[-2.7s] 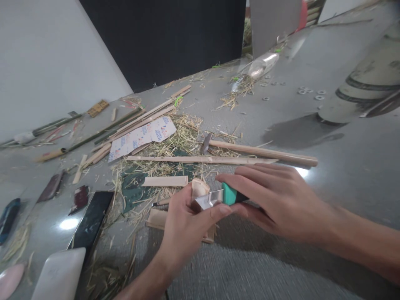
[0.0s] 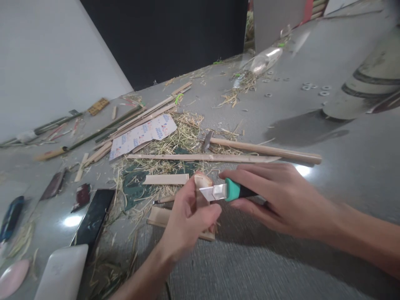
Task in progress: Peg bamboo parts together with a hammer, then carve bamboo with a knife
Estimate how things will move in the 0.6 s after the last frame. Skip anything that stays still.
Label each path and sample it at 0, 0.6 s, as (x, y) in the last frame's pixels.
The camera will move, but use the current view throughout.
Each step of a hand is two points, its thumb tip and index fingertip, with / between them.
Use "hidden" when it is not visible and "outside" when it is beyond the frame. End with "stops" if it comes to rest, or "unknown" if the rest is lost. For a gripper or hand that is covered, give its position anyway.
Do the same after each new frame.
left hand: (223, 203)/(211, 197) (233, 199)/(211, 206)

